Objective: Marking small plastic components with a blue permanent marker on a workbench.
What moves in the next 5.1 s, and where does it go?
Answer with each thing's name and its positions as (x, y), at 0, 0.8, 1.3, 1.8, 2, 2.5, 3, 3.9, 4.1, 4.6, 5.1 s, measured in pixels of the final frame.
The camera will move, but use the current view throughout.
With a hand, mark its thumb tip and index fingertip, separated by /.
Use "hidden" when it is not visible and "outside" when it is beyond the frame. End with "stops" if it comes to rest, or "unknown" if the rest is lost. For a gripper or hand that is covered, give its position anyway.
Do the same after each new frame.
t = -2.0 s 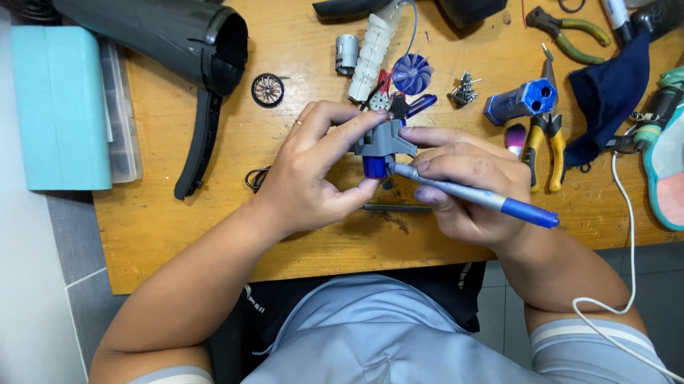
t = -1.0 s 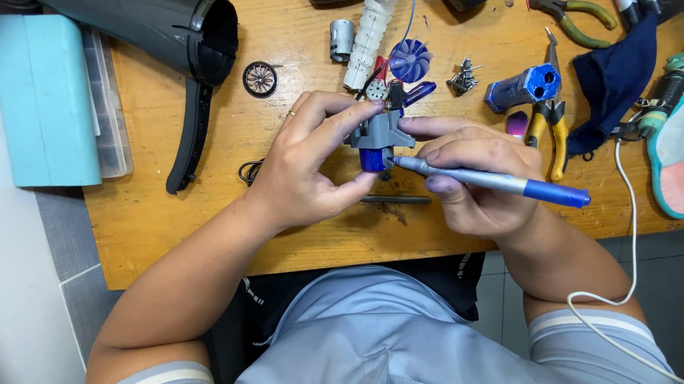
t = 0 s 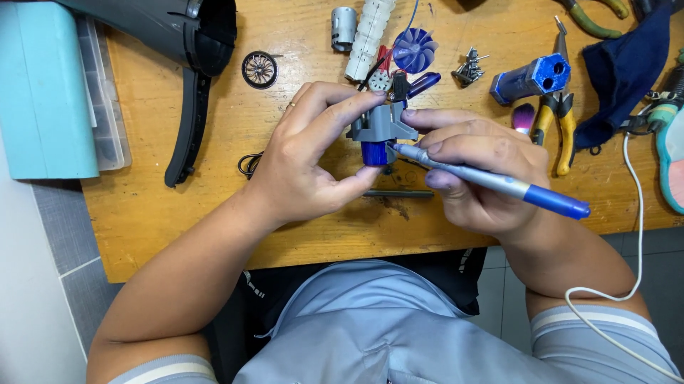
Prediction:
blue and silver permanent marker: (488, 179) (479, 190) (485, 184) (489, 188) (479, 193) (490, 181) (495, 178) (486, 179) (503, 170) (490, 173) (501, 168)
right hand: (437, 179)/(430, 152) (422, 184)/(423, 160) (431, 180)/(425, 157) (435, 185)/(431, 158) (423, 184)/(423, 161) (436, 179)/(428, 151) (438, 179)/(430, 158) (427, 184)/(421, 168) (445, 174)/(438, 152) (433, 181)/(428, 163) (452, 172)/(441, 151)

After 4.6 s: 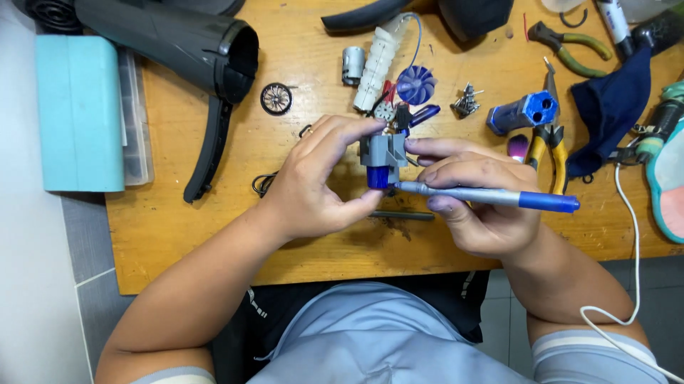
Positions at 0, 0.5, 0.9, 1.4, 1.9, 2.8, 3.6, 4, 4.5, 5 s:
right hand: (433, 201)/(428, 185) (449, 193)/(440, 174) (437, 200)/(430, 178) (429, 205)/(425, 183) (429, 208)/(423, 191) (443, 202)/(435, 178) (431, 204)/(429, 180) (436, 200)/(431, 177) (429, 203)/(425, 187) (439, 200)/(431, 185)

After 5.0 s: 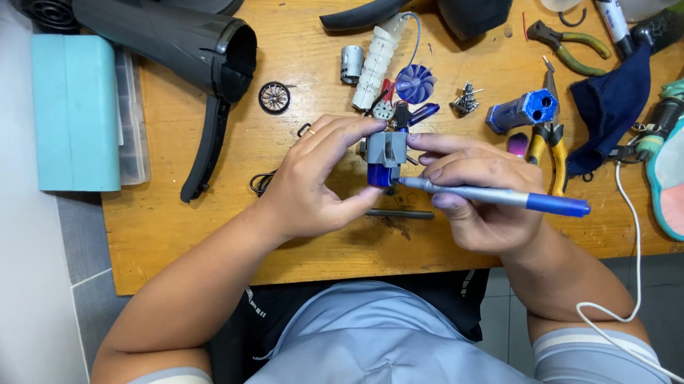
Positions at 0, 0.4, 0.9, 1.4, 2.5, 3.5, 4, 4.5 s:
blue and silver permanent marker: (492, 195) (494, 199) (491, 203) (486, 206) (488, 207) (485, 212) stops
right hand: (440, 197)/(432, 183) (441, 204)/(433, 191) (442, 203)/(431, 183) (431, 207)/(427, 185) (432, 205)/(427, 184) (431, 214)/(423, 195) (428, 207)/(427, 183) (430, 206)/(426, 184)

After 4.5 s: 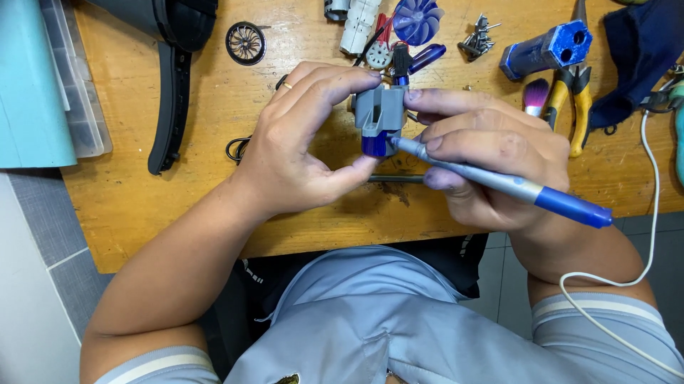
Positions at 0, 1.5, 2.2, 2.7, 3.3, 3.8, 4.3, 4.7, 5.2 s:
blue and silver permanent marker: (500, 182) (514, 166) (510, 173) (499, 184) (504, 176) (505, 172) (501, 174) (503, 166) (514, 162)
right hand: (434, 176)/(430, 148) (447, 167)/(442, 140) (443, 173)/(438, 144) (432, 184)/(429, 156) (434, 171)/(434, 142) (438, 170)/(433, 141) (437, 174)/(429, 149) (444, 168)/(433, 147) (447, 165)/(437, 143)

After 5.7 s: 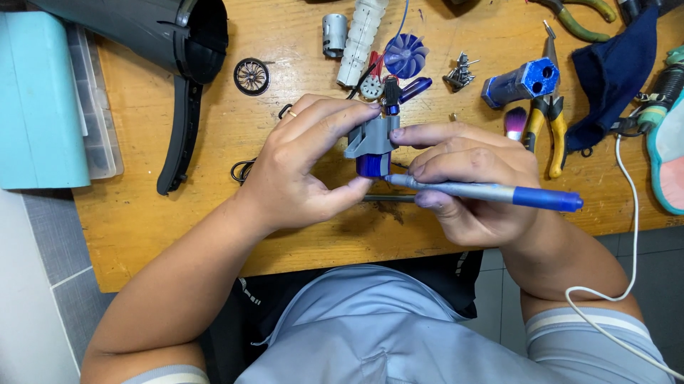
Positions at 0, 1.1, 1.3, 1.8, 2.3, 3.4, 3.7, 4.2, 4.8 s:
blue and silver permanent marker: (482, 191) (489, 188) (481, 194) (488, 190) (495, 185) (495, 190) (484, 190) (492, 186) (486, 183)
right hand: (427, 194)/(419, 179) (430, 189)/(425, 161) (421, 193)/(418, 173) (428, 188)/(424, 162) (433, 188)/(427, 162) (432, 192)/(423, 171) (421, 187)/(420, 162) (431, 188)/(424, 163) (427, 179)/(421, 159)

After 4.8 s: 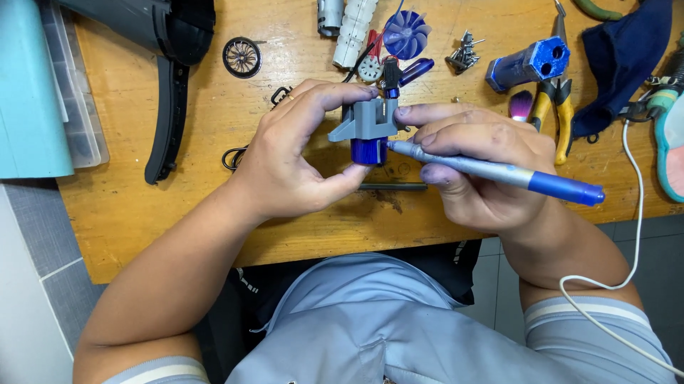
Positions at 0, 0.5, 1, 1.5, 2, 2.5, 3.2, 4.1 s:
blue and silver permanent marker: (493, 172) (484, 177) (488, 175) (504, 161) (496, 169) (488, 180) (498, 174) (469, 111)
gray finned plastic motor housing with blue end: (369, 128) (369, 126) (368, 127) (369, 128) (370, 128) (368, 127) (371, 128) (390, 165)
left hand: (365, 158)/(366, 95) (364, 155)/(366, 94) (367, 158)/(367, 94) (363, 164)/(375, 90) (366, 160)/(370, 94) (364, 159)/(367, 94) (366, 154)/(368, 96) (372, 198)/(407, 140)
right hand: (430, 168)/(423, 146) (422, 183)/(416, 160) (429, 171)/(424, 149) (442, 167)/(430, 146) (433, 171)/(428, 146) (425, 183)/(418, 164) (431, 180)/(425, 155) (425, 146)/(429, 94)

